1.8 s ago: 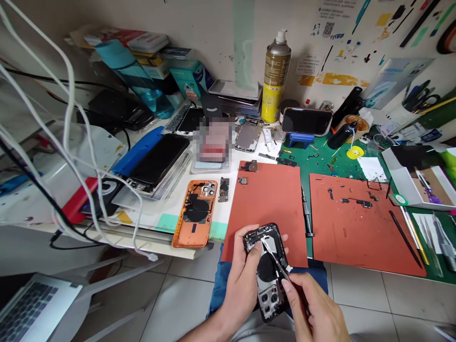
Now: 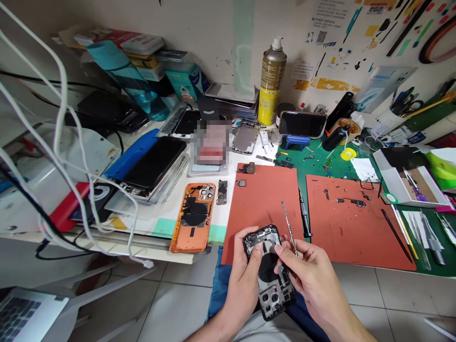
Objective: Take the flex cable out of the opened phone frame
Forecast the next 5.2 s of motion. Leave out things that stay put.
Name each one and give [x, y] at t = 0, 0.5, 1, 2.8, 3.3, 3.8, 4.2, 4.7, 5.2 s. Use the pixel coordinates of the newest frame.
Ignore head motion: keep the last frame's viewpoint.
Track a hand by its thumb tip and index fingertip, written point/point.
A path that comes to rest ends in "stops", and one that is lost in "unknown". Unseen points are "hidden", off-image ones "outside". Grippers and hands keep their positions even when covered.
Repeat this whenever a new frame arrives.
opened black phone frame: [269, 272] [270, 272] [270, 271] hidden hidden [280, 272] [276, 270] stops
black flex cable: [276, 242] [277, 241] [277, 241] hidden hidden [293, 253] [292, 251] [291, 248] [291, 246]
double-ended metal pry tool: [291, 233] [291, 230] [289, 231] [317, 211] stops
long metal tweezers: [419, 237] [419, 237] [419, 237] [419, 237] [416, 228] [418, 240] [420, 260] [336, 247] [340, 252]
right hand: [275, 243]/[278, 256] [277, 240]/[283, 257] [276, 244]/[282, 261] [325, 220]/[320, 222] [414, 238]/[418, 244] unknown

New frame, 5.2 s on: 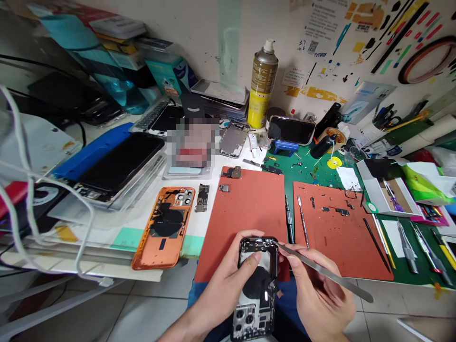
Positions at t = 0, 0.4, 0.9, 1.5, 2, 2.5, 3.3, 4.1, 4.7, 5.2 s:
long metal tweezers: [324, 271] [320, 264] [313, 257] [310, 246] [308, 242] [310, 245] [310, 250] stops
right hand: [291, 257]/[297, 254] [288, 251]/[298, 248] [286, 248]/[292, 247] [285, 240]/[286, 243] [285, 238]/[285, 239] [285, 241]/[287, 239] stops

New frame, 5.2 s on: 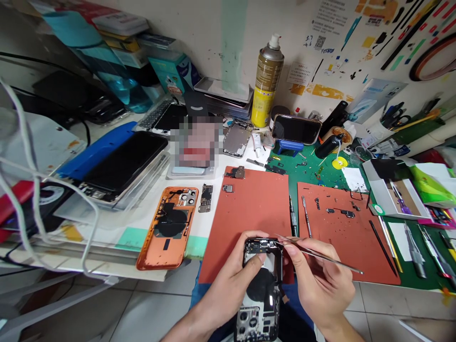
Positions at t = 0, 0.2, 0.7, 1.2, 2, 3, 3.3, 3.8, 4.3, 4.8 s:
long metal tweezers: [320, 256] [326, 261] [327, 267] [324, 273] [321, 264] [320, 261] [320, 260] [321, 260] [324, 265] [323, 265]
right hand: [289, 246]/[292, 245] [294, 249]/[298, 248] [296, 253]/[300, 255] [294, 255]/[296, 259] [293, 251]/[294, 254] stops

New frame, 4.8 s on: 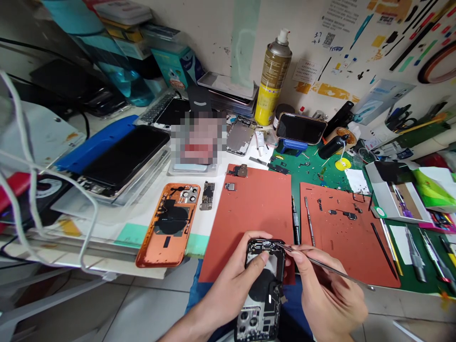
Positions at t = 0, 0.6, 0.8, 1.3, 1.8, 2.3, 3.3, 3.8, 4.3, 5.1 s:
long metal tweezers: [327, 268] [331, 275] [329, 276] [329, 278] [334, 284] [328, 275] [336, 272] [329, 268] [327, 268] [303, 278]
right hand: [295, 252]/[298, 256] [299, 258]/[303, 261] [297, 258]/[298, 262] [297, 259]/[297, 262] [298, 261]/[299, 263] [296, 257]/[298, 260] [304, 257]/[308, 261] [297, 253]/[299, 257] [298, 255]/[299, 257] [285, 259]/[278, 246]

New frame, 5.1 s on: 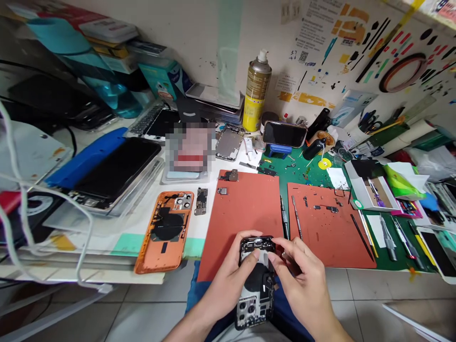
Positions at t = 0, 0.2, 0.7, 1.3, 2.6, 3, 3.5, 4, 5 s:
opened black phone frame: [256, 282] [256, 283] [256, 282] [260, 284] [260, 283] [260, 283] [268, 322] [283, 331] hidden
black flex cable: [271, 253] [271, 254] [270, 257] [273, 264] [273, 264] [277, 258] [301, 240] [310, 255] [332, 276]
long metal tweezers: [291, 266] [291, 268] [292, 269] [290, 299] [287, 336] outside [342, 325] [361, 297] [387, 295]
left hand: [260, 246]/[259, 238] [258, 250]/[259, 240] [259, 253]/[256, 235] [260, 261]/[252, 231] [267, 259]/[253, 232] [268, 254]/[252, 226] [280, 326]/[287, 263] [297, 330]/[297, 265] unknown
right hand: [275, 252]/[269, 241] [274, 253]/[266, 244] [273, 257]/[273, 261] [275, 278]/[271, 282] [279, 301]/[275, 295] [312, 304]/[304, 294] [334, 276]/[327, 269] [329, 270]/[325, 253] [345, 264]/[336, 262]

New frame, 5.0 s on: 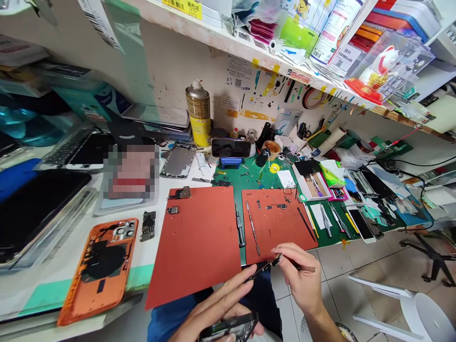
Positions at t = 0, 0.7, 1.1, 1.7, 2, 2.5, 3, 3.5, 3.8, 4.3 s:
opened black phone frame: hidden hidden [237, 329] [235, 322] [229, 326] [225, 322] stops
black flex cable: [266, 266] [271, 271] [265, 285] [262, 288] [254, 296] [257, 293] [254, 294] [253, 294] [252, 294] [249, 294]
long metal tweezers: [302, 268] [303, 274] [294, 290] [295, 299] [335, 292] [306, 288] [297, 297] [293, 297] stops
right hand: [277, 253]/[270, 254] [279, 260]/[271, 259] [268, 275]/[260, 274] [277, 288]/[272, 281] [339, 275]/[313, 293] [284, 293]/[282, 286] [273, 299]/[270, 290] [268, 299]/[262, 290] [265, 297]/[260, 291] [265, 305]/[265, 292]

